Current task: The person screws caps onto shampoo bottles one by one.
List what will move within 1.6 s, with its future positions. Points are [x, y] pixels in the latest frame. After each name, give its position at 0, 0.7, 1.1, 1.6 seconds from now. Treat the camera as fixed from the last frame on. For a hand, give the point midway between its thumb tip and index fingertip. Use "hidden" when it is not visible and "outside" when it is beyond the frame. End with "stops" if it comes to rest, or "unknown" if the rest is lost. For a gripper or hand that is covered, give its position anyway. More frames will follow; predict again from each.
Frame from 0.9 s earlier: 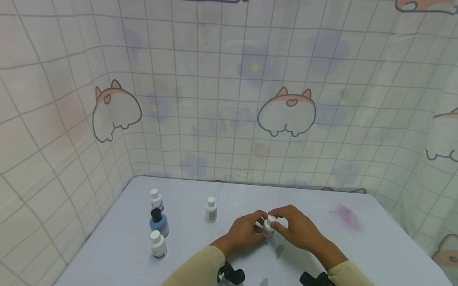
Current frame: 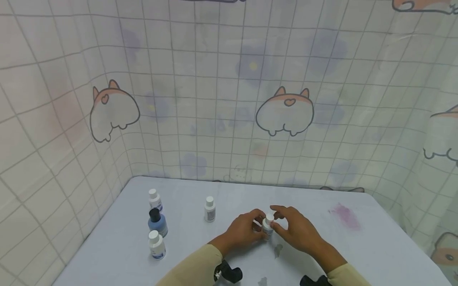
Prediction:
small white bottle: [268, 226] [257, 216] stops
left hand: [265, 224] [255, 214] [252, 212] unknown

